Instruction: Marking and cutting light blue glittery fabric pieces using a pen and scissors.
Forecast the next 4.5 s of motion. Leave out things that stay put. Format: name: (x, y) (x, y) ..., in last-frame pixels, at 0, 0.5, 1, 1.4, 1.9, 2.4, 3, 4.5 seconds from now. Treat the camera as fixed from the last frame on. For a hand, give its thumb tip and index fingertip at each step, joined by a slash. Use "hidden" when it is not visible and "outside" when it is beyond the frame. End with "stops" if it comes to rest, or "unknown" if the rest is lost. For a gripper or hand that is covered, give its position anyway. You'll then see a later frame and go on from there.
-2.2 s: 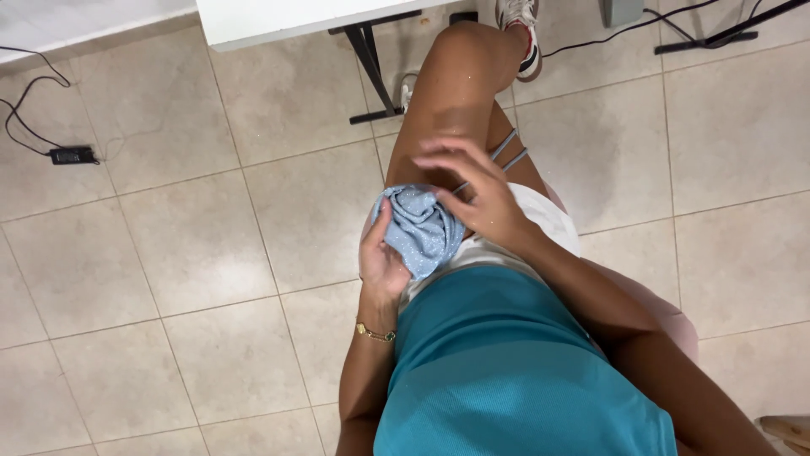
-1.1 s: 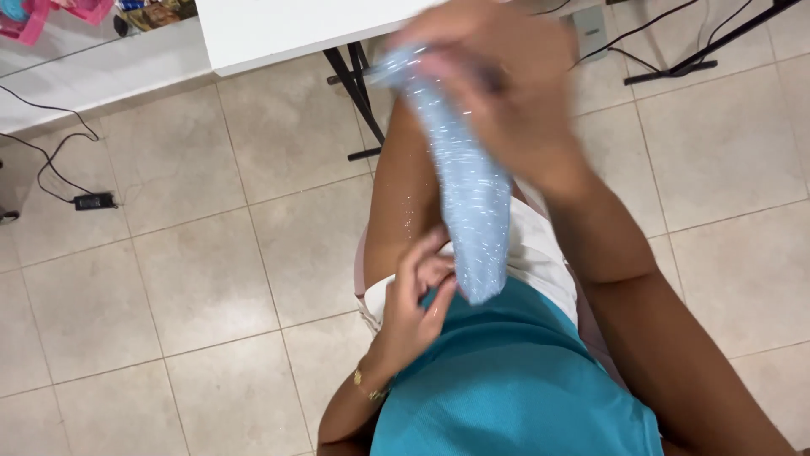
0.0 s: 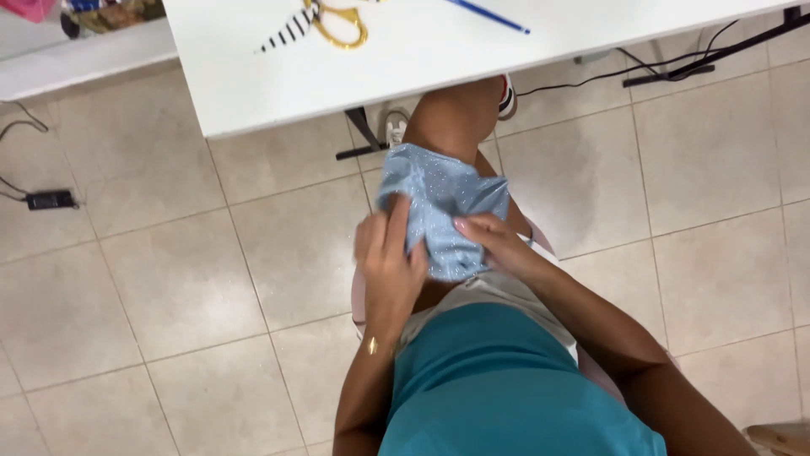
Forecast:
light blue glittery fabric piece: (443, 209) (446, 213) (447, 208) (450, 206) (447, 195) (446, 186) (449, 228) (447, 249)
thin blue pen: (489, 15) (489, 15) (441, 43) (410, 62) (543, 163) (507, 225) hidden hidden
left hand: (417, 223)/(411, 196) (446, 215)/(461, 185) (464, 231)/(456, 205) (444, 210)/(461, 156) (455, 198)/(458, 190) (467, 206)/(468, 179) (447, 232)/(432, 223) (449, 237)/(428, 241)
right hand: (457, 221)/(444, 230) (499, 108)/(503, 102) unknown

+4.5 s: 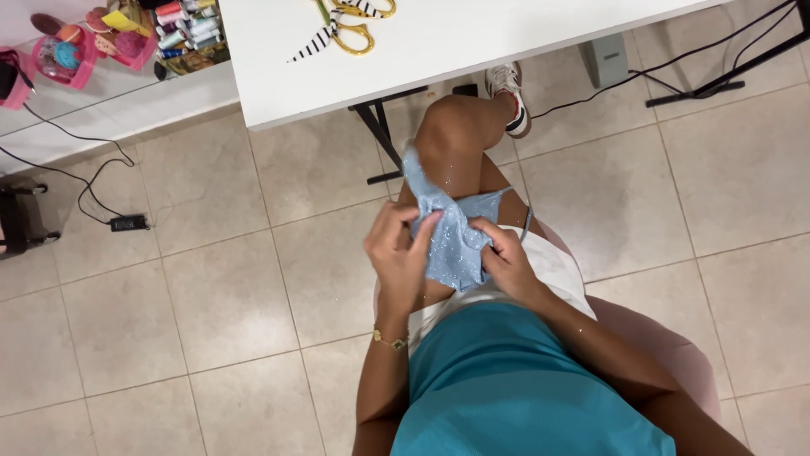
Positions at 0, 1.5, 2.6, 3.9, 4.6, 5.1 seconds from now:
light blue glittery fabric piece: (449, 231) (449, 252) (446, 254) (451, 255) (449, 260) (445, 258)
left hand: (447, 214)/(428, 217) (437, 229)/(433, 229) (410, 234)/(418, 219) (438, 242)/(432, 243) (426, 242)/(426, 233) (404, 235)/(409, 224)
right hand: (474, 239)/(462, 226) (464, 265)/(455, 240) (460, 269)/(450, 247) (462, 266)/(457, 249) (459, 270)/(455, 253) (454, 271)/(451, 251)

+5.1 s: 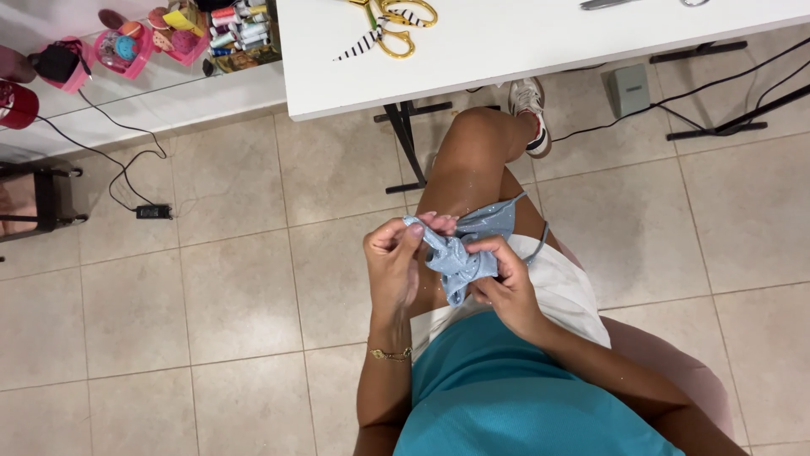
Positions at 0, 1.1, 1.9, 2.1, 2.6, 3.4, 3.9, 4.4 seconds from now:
left hand: (427, 225)/(432, 216) (440, 236)/(436, 228) (449, 238)/(438, 240) (458, 238)/(444, 248) (423, 231)/(425, 219) (415, 230)/(426, 219) (441, 237)/(439, 230) (431, 233)/(436, 229)

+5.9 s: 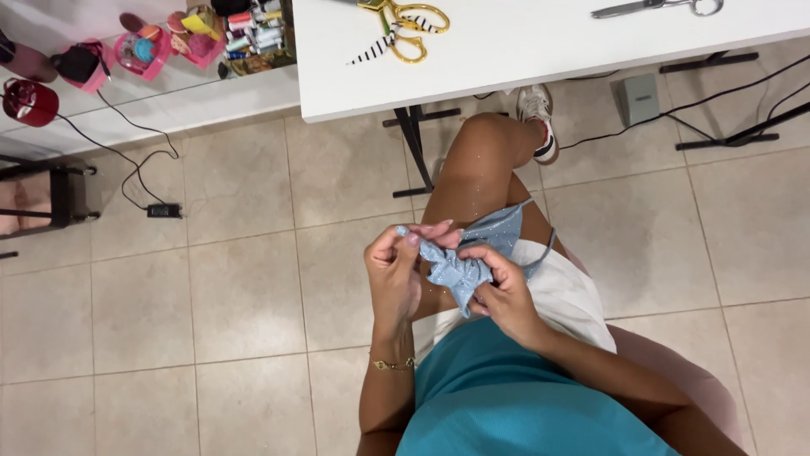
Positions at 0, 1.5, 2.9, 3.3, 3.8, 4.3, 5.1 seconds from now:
left hand: (426, 230)/(434, 227) (423, 232)/(420, 227) (443, 241)/(439, 237) (432, 233)/(432, 226) (432, 237)/(429, 233) (440, 239)/(433, 242) (411, 231)/(411, 212)

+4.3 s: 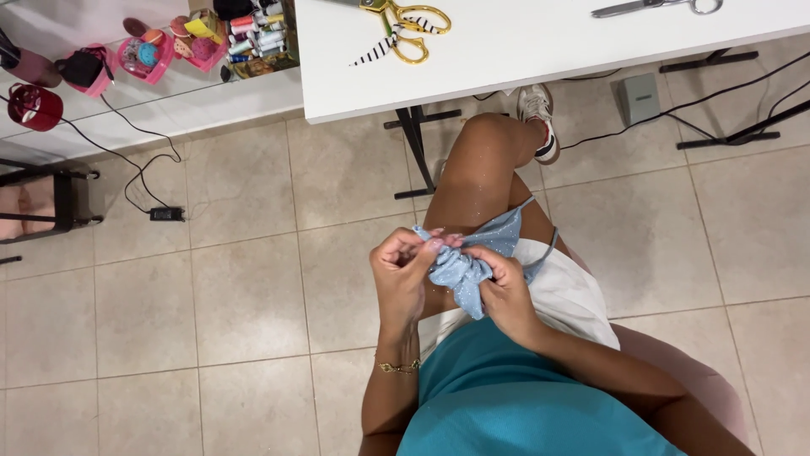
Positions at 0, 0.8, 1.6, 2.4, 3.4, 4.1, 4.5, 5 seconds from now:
light blue glittery fabric piece: (466, 266) (461, 265) (457, 266) (456, 266) (458, 251) (466, 243) (442, 252) (423, 223)
thin blue pen: hidden hidden hidden hidden (574, 66) (482, 22) stops
left hand: (442, 239)/(434, 242) (413, 231)/(413, 212) (373, 219)/(368, 227) (375, 220)/(369, 221) (390, 232)/(375, 228) (487, 235)/(485, 228) (492, 227)/(492, 220) (485, 211)/(486, 204)
right hand: (465, 260)/(455, 255) (468, 273)/(457, 265) (468, 275)/(453, 265) (466, 281)/(456, 272) (587, 87)/(585, 71) outside outside outside

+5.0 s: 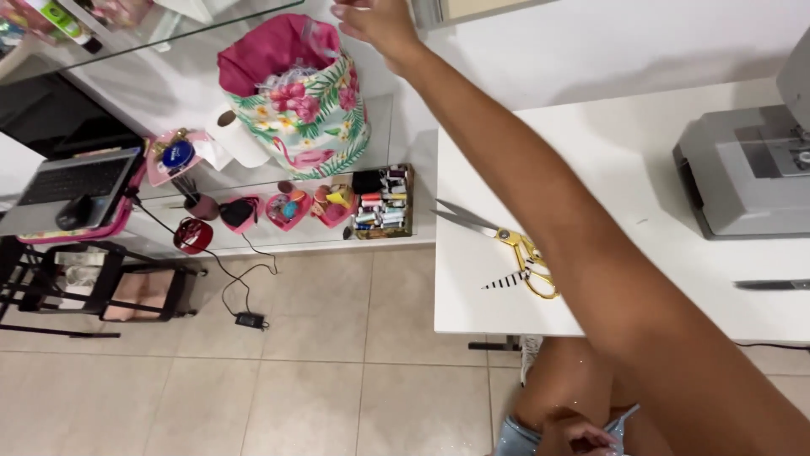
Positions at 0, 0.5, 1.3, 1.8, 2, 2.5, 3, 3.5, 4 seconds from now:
light blue glittery fabric piece: (532, 437) outside (546, 432) (542, 444) (558, 443) (606, 442) outside outside outside
left hand: (609, 443)/(608, 434) outside (612, 446)/(611, 436) (596, 442)/(604, 434) unknown
right hand: (335, 10)/outside (637, 200)/(639, 192) (394, 63)/(400, 72) (376, 229)/(344, 220) outside outside/(503, 447) outside/(566, 429) outside outside

